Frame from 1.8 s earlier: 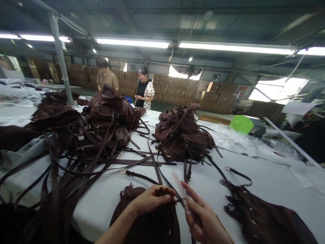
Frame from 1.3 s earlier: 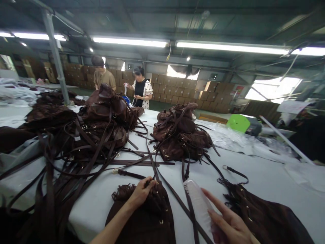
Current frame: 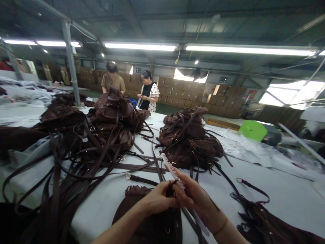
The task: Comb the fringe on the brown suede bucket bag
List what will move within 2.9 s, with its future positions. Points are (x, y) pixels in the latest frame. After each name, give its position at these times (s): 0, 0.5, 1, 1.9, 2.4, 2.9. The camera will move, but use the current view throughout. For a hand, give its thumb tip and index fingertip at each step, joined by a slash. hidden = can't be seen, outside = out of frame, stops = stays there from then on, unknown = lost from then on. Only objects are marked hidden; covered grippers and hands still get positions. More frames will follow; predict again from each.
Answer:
pale pink plastic comb: (181, 188) (170, 225) (155, 227) (158, 223) (126, 220) outside
brown suede fringed bucket bag: (148, 219) (141, 233) (141, 233) (139, 234) (141, 227) (136, 224)
left hand: (183, 203)/(183, 195) (178, 162)/(179, 168) (105, 211)/(109, 212) outside (109, 228)/outside (131, 186)/(129, 184)
right hand: (175, 171)/(167, 175) (169, 219)/(161, 206) (155, 224)/(155, 217) (156, 222)/(157, 216) (122, 239)/(131, 197) (111, 226)/(111, 226)

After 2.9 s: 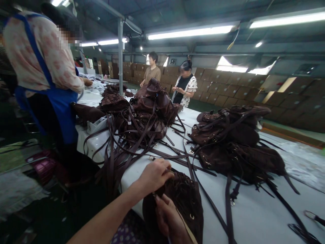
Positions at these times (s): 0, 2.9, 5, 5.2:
pale pink plastic comb: (164, 217) (170, 169) (158, 184) (179, 182)
brown suede fringed bucket bag: (175, 203) (178, 187) (173, 185) (170, 187)
left hand: (172, 171)/(169, 169) (167, 150)/(163, 158) (164, 163)/(163, 166) (151, 155)/(151, 162)
right hand: (155, 195)/(152, 196) (163, 172)/(171, 161) (160, 180)/(153, 180) (177, 177)/(178, 174)

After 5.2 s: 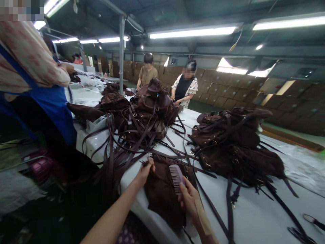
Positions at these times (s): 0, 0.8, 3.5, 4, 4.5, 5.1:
pale pink plastic comb: (179, 186) (174, 201) hidden hidden (191, 230) (188, 218)
brown suede fringed bucket bag: (170, 191) (165, 192) hidden hidden (161, 188) (161, 182)
left hand: (151, 157)/(151, 164) (151, 206)/(146, 201) unknown
right hand: (178, 181)/(178, 177) (175, 192)/(172, 188) unknown

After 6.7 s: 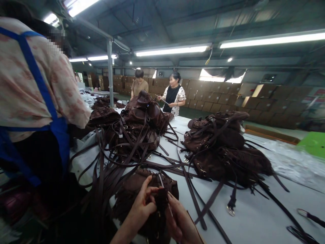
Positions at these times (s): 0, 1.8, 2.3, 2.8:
pale pink plastic comb: (166, 197) (171, 234) outside (179, 219)
brown suede fringed bucket bag: (147, 200) (149, 203) (155, 193) (153, 194)
left hand: (156, 206)/(153, 178) (173, 189)/(172, 196) (169, 181)/(168, 182) (172, 189)/(172, 182)
right hand: (166, 193)/(157, 190) (174, 236)/(165, 220) (216, 237)/(219, 217) (170, 189)/(167, 204)

